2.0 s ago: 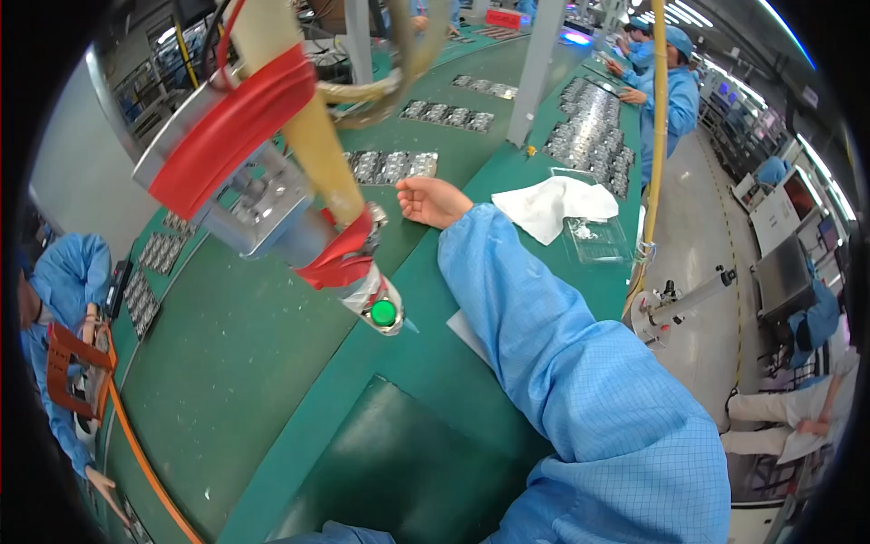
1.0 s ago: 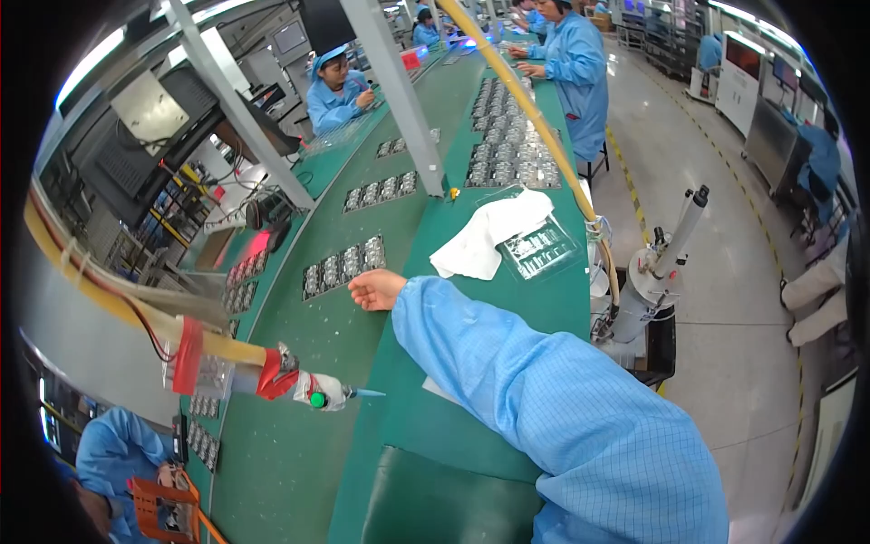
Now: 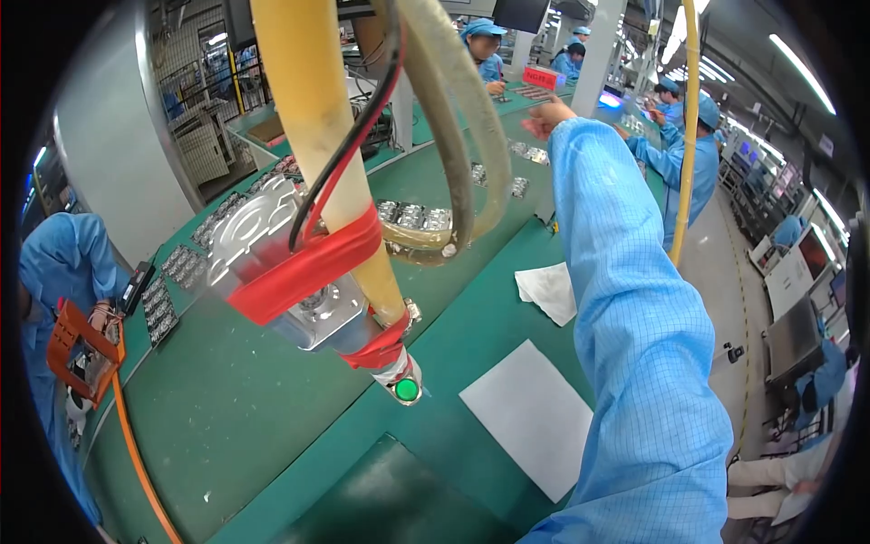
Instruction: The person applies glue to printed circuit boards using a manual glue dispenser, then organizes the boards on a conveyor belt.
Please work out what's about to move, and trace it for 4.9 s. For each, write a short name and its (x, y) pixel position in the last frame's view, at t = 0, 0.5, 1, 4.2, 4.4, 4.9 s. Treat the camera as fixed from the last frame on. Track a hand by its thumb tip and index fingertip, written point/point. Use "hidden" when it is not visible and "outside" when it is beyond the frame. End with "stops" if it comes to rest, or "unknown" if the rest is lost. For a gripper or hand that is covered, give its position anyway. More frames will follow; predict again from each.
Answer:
right hand: (529, 110)/(545, 98) (531, 115)/(532, 116) (517, 127)/(539, 113) (442, 226)/(443, 224) stops

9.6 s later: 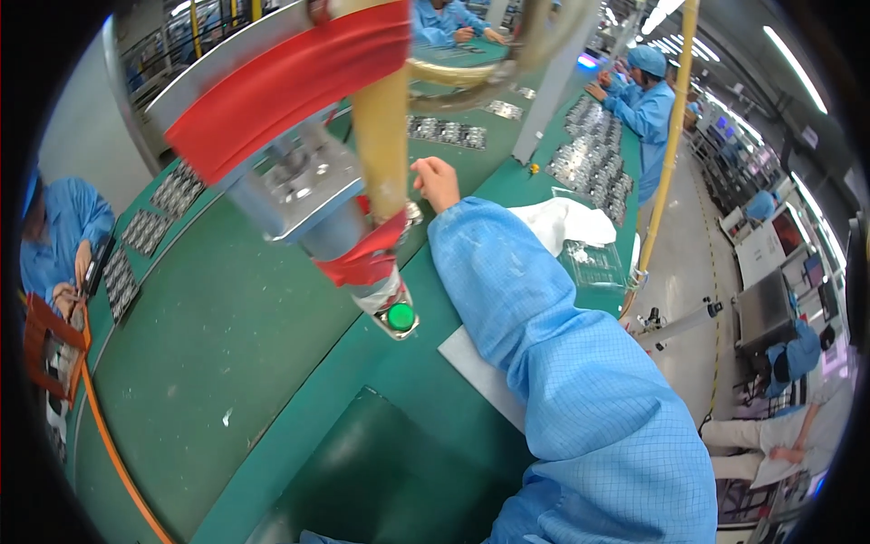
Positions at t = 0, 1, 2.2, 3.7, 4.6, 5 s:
glue dispenser with red tape and green button: (356, 256) (356, 256) (356, 256) (201, 314) (142, 432) (197, 349)
black circuit board panel: hidden (91, 362) (134, 363) (276, 513) (326, 444) (386, 413)
right hand: (420, 160)/(415, 167) (438, 156)/(431, 161) (415, 166)/(410, 170) (282, 383)/(236, 331) outside/(242, 451) (367, 540)/(261, 478)

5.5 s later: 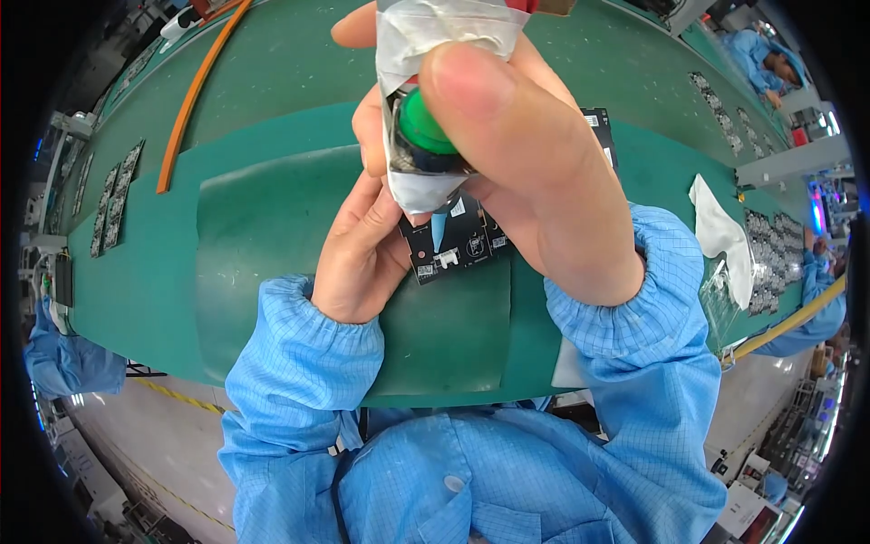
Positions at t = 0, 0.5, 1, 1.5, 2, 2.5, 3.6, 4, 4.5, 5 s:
glue dispenser with red tape and green button: (449, 16) (452, 18) (460, 10) (455, 11) (467, 13) (470, 10) (467, 9) (475, 4) (467, 3) (474, 3)
black circuit board panel: (492, 204) (486, 202) (466, 200) (446, 197) (415, 198) (409, 198) (385, 205) (387, 202) (358, 203) (342, 207)
right hand: (374, 149)/(333, 49) (363, 131)/(328, 41) (396, 130)/(344, 32) (431, 96)/(365, 13) (419, 79)/(365, 5) (463, 72)/outside (497, 42)/outside (528, 32)/outside (552, 18)/outside (552, 18)/outside

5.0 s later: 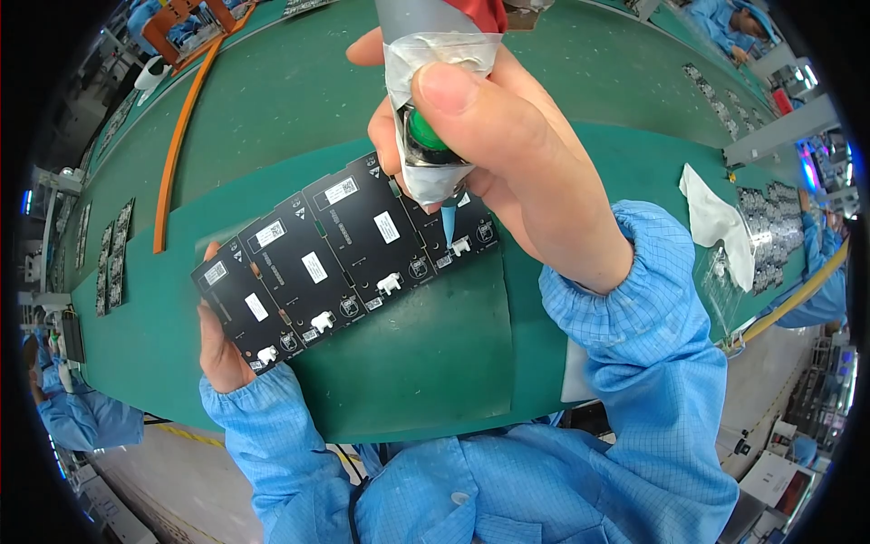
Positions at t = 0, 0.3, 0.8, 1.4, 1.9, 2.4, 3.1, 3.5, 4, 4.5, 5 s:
glue dispenser with red tape and green button: (439, 22) (442, 20) (432, 3) outside outside outside hidden hidden hidden hidden hidden
black circuit board panel: (336, 258) (333, 257) (326, 254) (229, 240) (258, 268) (453, 223) (507, 262) (508, 262) (462, 276) (465, 279) (427, 293)
left hand: (197, 296)/(219, 245) (197, 298)/(218, 246) (193, 299)/(213, 247) (147, 340)/(141, 323) (168, 355)/(161, 335) (382, 308)/(370, 262) (435, 330)/(429, 277) (434, 333)/(433, 276) (378, 356)/(368, 305) (379, 356)/(370, 310) (353, 373)/(340, 332)
right hand: (505, 96)/(405, 5) (474, 80)/(382, 31) (423, 78)/(377, 33) (439, 19)/outside (434, 28)/outside (431, 75)/(367, 32) unknown

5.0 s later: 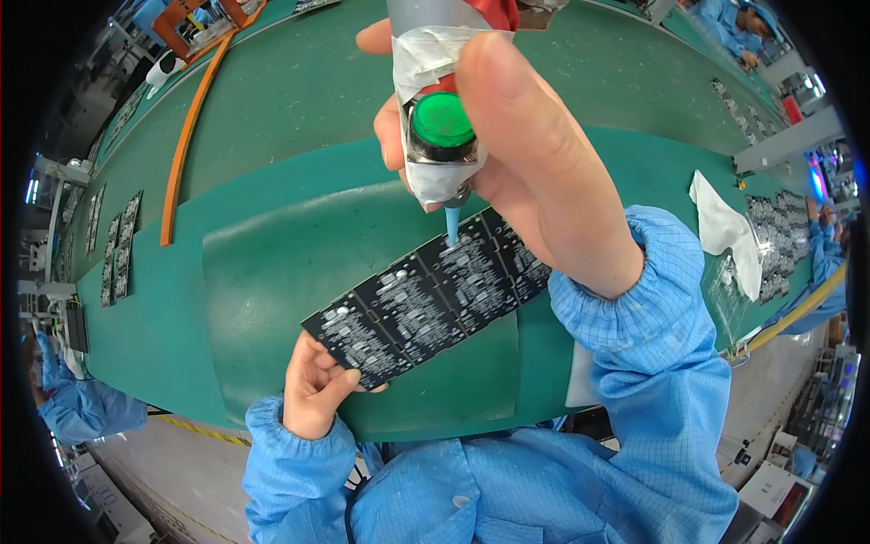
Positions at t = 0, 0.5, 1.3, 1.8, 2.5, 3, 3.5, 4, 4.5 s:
black circuit board panel: (435, 294) (422, 305) (382, 325) (388, 333) (326, 158) (456, 25) (619, 58) (626, 58) (626, 58)
left hand: (358, 372)/(347, 330) (346, 381)/(333, 338) (317, 399)/(297, 357) (319, 405)/(300, 360) (256, 254)/(234, 211) (340, 79)/(349, 58) (333, 97)/(341, 83) (269, 91)/(247, 72) (239, 94)/(225, 78)

